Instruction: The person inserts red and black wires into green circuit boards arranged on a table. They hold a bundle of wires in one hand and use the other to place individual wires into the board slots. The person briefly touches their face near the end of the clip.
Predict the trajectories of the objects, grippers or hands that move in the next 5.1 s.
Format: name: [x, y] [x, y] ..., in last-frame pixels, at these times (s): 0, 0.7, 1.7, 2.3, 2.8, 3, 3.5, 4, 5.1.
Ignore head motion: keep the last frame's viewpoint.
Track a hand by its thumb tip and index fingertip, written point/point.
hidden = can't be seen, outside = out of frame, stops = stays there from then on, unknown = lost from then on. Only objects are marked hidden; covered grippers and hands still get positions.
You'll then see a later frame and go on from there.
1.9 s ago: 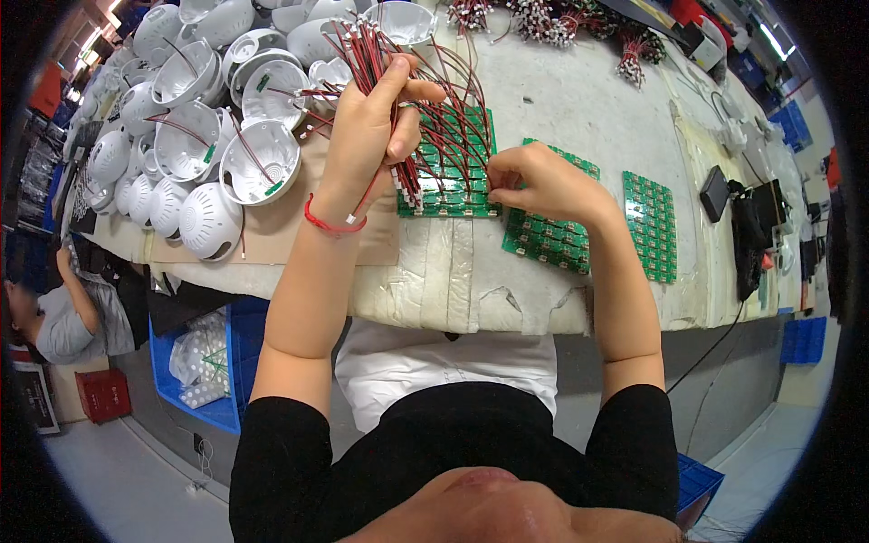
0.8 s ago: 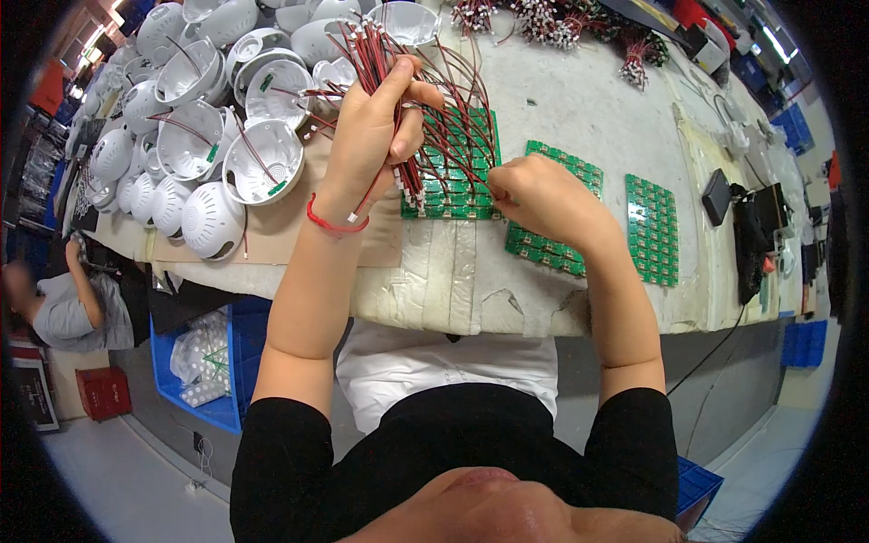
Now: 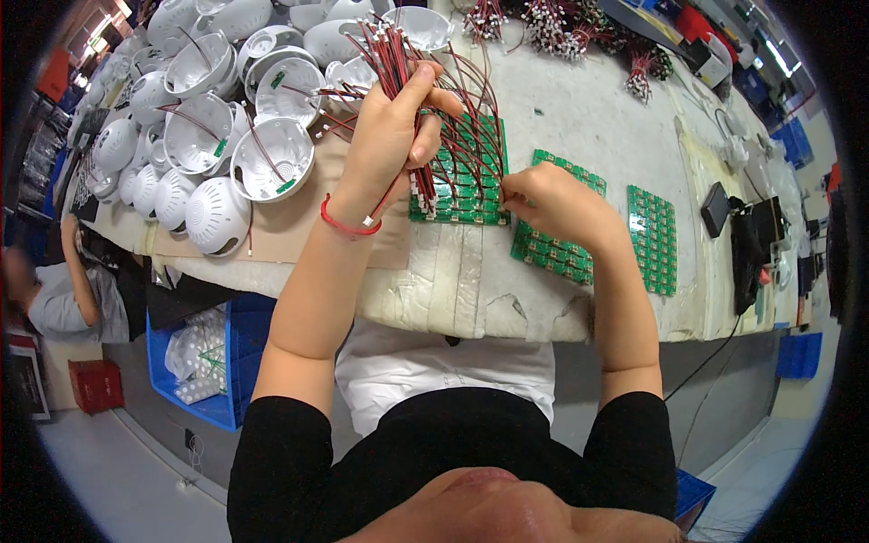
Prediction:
bundle of red and black wires: [405, 109] [404, 110] [379, 114] [399, 114] [402, 115] [403, 113] [401, 114] hidden [406, 118]
red and black wire: hidden hidden [431, 191] [501, 140] [497, 138] [498, 136] [498, 139] [498, 139] hidden
left hand: [425, 67]/[440, 70] [425, 68]/[440, 71] [391, 81]/[425, 78] [390, 67]/[422, 69] stops
right hand: [514, 208]/[514, 200] [512, 203]/[518, 200] [436, 239]/[451, 241] [513, 206]/[517, 199] [515, 217]/[512, 209] [516, 217]/[512, 209] [515, 218]/[514, 210] [517, 216]/[516, 212] [505, 210]/[517, 215]

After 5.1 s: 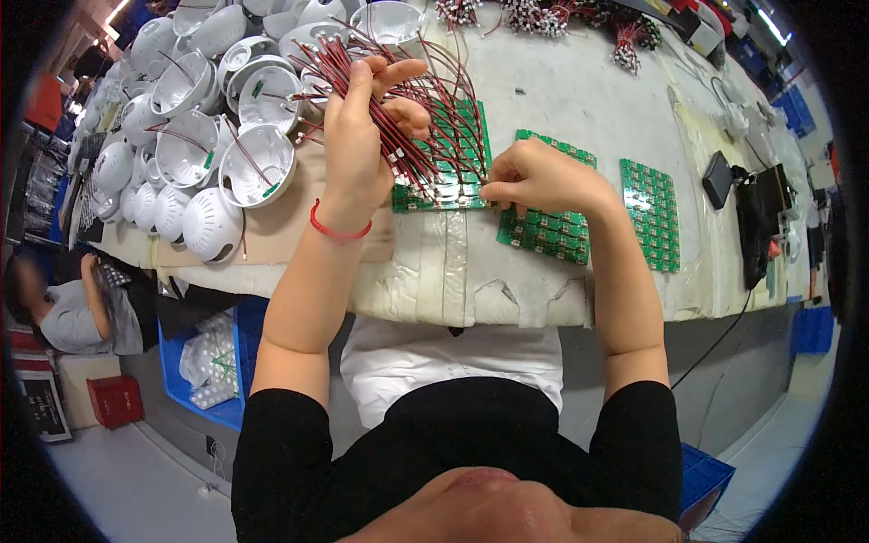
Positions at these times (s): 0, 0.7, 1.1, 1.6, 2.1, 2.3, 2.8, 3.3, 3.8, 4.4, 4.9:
bundle of red and black wires: [375, 113] [392, 114] [361, 108] [370, 108] [372, 110] [373, 113] [390, 121] [386, 114] [373, 113] stops
red and black wire: hidden [426, 138] [496, 91] [462, 121] [458, 124] [457, 125] hidden hidden hidden hidden hidden
red and black wire: hidden hidden hidden hidden hidden hidden hidden [498, 81] [434, 138] [436, 142] [439, 135]
left hand: [354, 61]/[388, 66] [386, 63]/[420, 76] [342, 55]/[384, 59] [360, 60]/[395, 60] [363, 60]/[395, 61] [365, 63]/[394, 63] [371, 63]/[395, 71] [365, 60]/[394, 72] [347, 58]/[379, 66] [348, 61]/[381, 70] [347, 60]/[374, 66]
right hand: [490, 195]/[504, 199] [468, 189]/[470, 188] [499, 169]/[502, 172] [472, 199]/[472, 192] [472, 201]/[476, 196] [473, 204]/[475, 198] [459, 170]/[471, 173] [499, 148]/[495, 146] [456, 199]/[457, 194] [451, 204]/[459, 196] [450, 204]/[454, 196]

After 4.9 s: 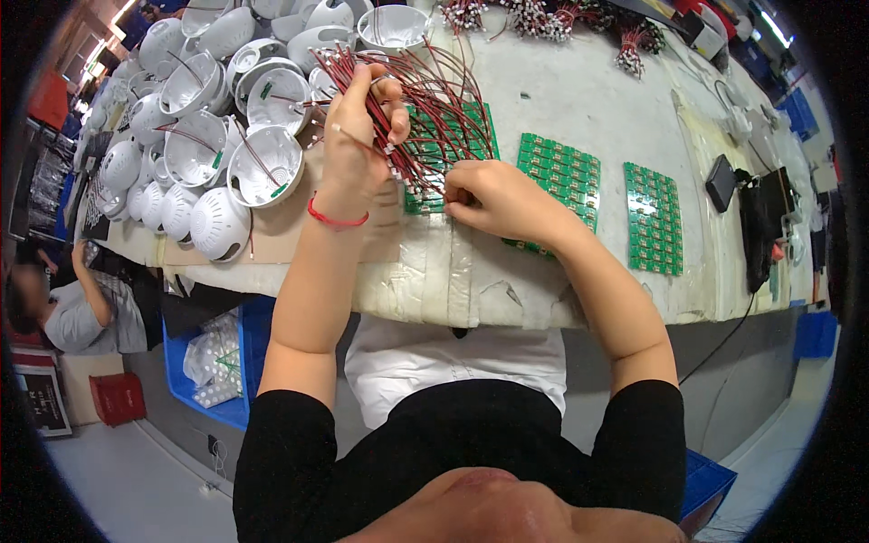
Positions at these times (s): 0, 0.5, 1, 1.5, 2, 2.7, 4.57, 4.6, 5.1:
bundle of red and black wires: [379, 115] [375, 120] [376, 119] [400, 96] [393, 77] [403, 103] [353, 104] stops
red and black wire: hidden hidden hidden hidden hidden [433, 148] [433, 121] [432, 122] [438, 111]
left hand: [355, 64]/[382, 70] [357, 66]/[382, 73] [353, 65]/[383, 65] [401, 64]/[428, 70] [387, 56]/[418, 67] [400, 67]/[429, 88] [335, 63]/[368, 60] stops
right hand: [455, 206]/[460, 199] [461, 175]/[468, 185] [464, 169]/[479, 183] [450, 182]/[462, 186] [472, 163]/[487, 176] [457, 155]/[449, 181] [430, 208]/[439, 199] [429, 208]/[438, 199] [432, 203]/[447, 194]

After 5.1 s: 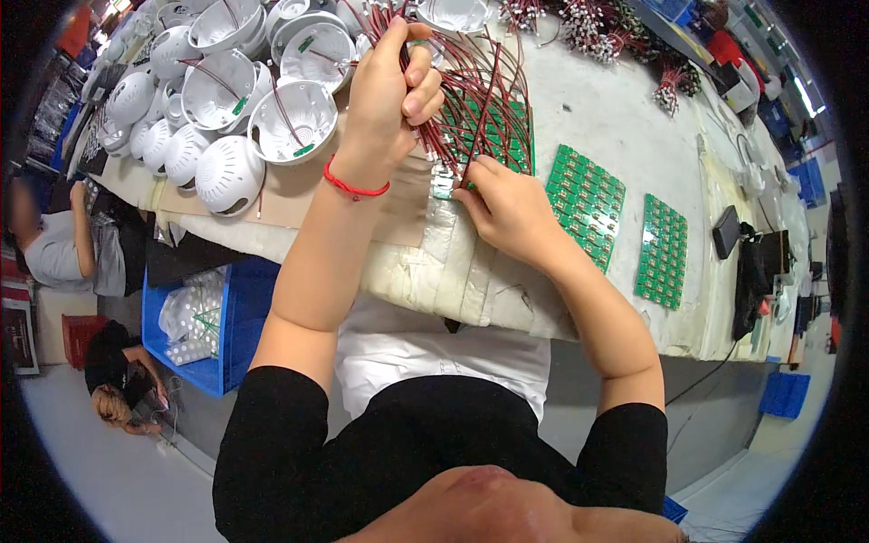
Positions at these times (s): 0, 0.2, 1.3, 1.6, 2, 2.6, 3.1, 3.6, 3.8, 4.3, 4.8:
bundle of red and black wires: [409, 79] [421, 84] [484, 114] [466, 116] [447, 96] [466, 78] [480, 88] [486, 86] [457, 87] [442, 91] [417, 81]
red and black wire: hidden hidden hidden hidden hidden hidden [574, 73] [614, 107] [624, 118] [631, 108] [642, 104]
right hand: [461, 193]/[479, 187] [460, 195]/[476, 186] [460, 199]/[463, 194] [495, 158]/[482, 163] [496, 151]/[491, 157] [502, 157]/[507, 153] [626, 130]/[617, 137] [661, 149]/[662, 152] [588, 155]/[588, 153] [597, 152]/[598, 153] [608, 136]/[610, 138]

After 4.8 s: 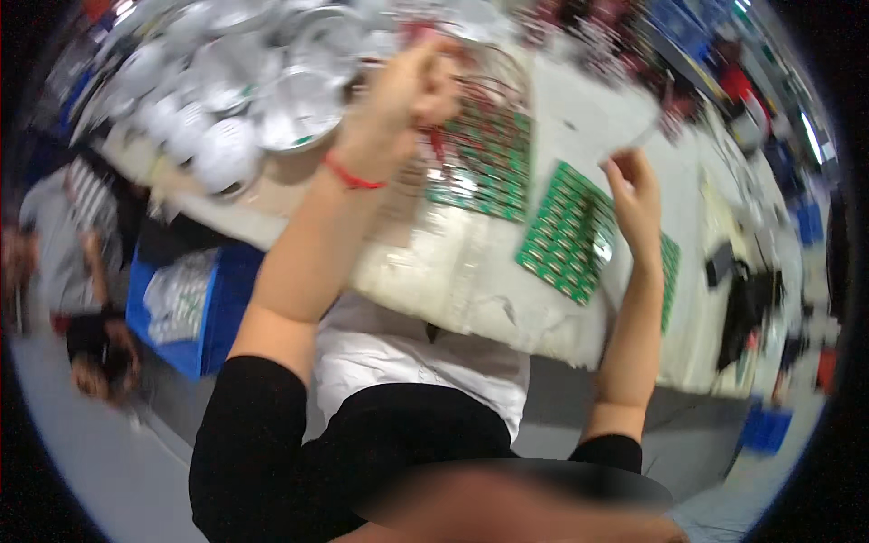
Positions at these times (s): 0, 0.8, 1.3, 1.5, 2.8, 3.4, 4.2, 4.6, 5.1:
bundle of red and black wires: [428, 84] [467, 71] [432, 85] [430, 88] [439, 86] [457, 73] [461, 72] [537, 50] [532, 112]
red and black wire: [648, 132] [626, 124] [560, 129] [552, 130] [604, 121] [608, 110] [573, 104] [572, 114] [570, 131]
left hand: [438, 42]/[449, 63] [465, 32]/[487, 56] [434, 41]/[459, 53] [431, 41]/[457, 53] [445, 40]/[471, 54] [464, 40]/[485, 61] [469, 39]/[492, 62] outside/[591, 35] [547, 63]/[561, 81]
right hand: [611, 160]/[612, 162] [588, 173]/[585, 163] [527, 190]/[530, 183] [520, 193]/[525, 188] [582, 172]/[584, 172] [589, 170]/[592, 171] [586, 170]/[588, 168] [570, 164]/[572, 158] [565, 170]/[552, 170]

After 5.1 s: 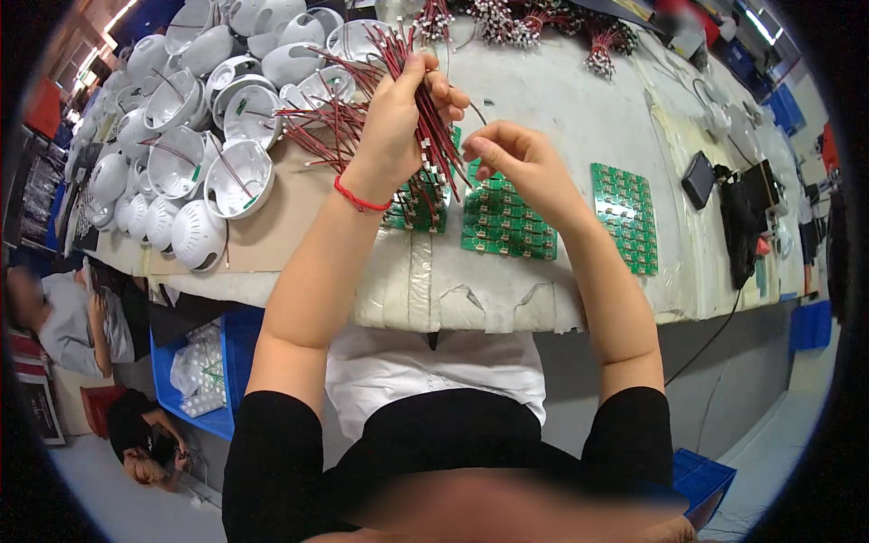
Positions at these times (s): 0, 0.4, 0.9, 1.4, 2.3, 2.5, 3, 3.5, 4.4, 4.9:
bundle of red and black wires: [424, 103] [438, 105] [425, 97] [423, 105] [434, 93] [447, 78] [442, 87] [458, 96] [444, 83] [426, 115]
red and black wire: hidden [456, 130] [464, 124] [571, 79] [515, 90] [517, 98] [509, 102] hidden hidden [492, 106]
red and black wire: hidden hidden hidden hidden hidden hidden hidden hidden [485, 123] [455, 130]
left hand: [418, 53]/[439, 63] [437, 59]/[459, 77] [440, 58]/[458, 82] [432, 60]/[456, 78] [437, 51]/[462, 70] [448, 49]/[471, 69] [437, 57]/[464, 72] [451, 62]/[473, 70] [452, 73]/[471, 89] [437, 72]/[456, 90]
right hand: [476, 143]/[469, 148] [475, 157]/[475, 156] [488, 168]/[488, 169] [544, 123]/[545, 118] [528, 138]/[532, 134] [532, 138]/[536, 136] [529, 138]/[532, 133] [518, 133]/[519, 133] [509, 134]/[482, 123] [499, 135]/[483, 158]

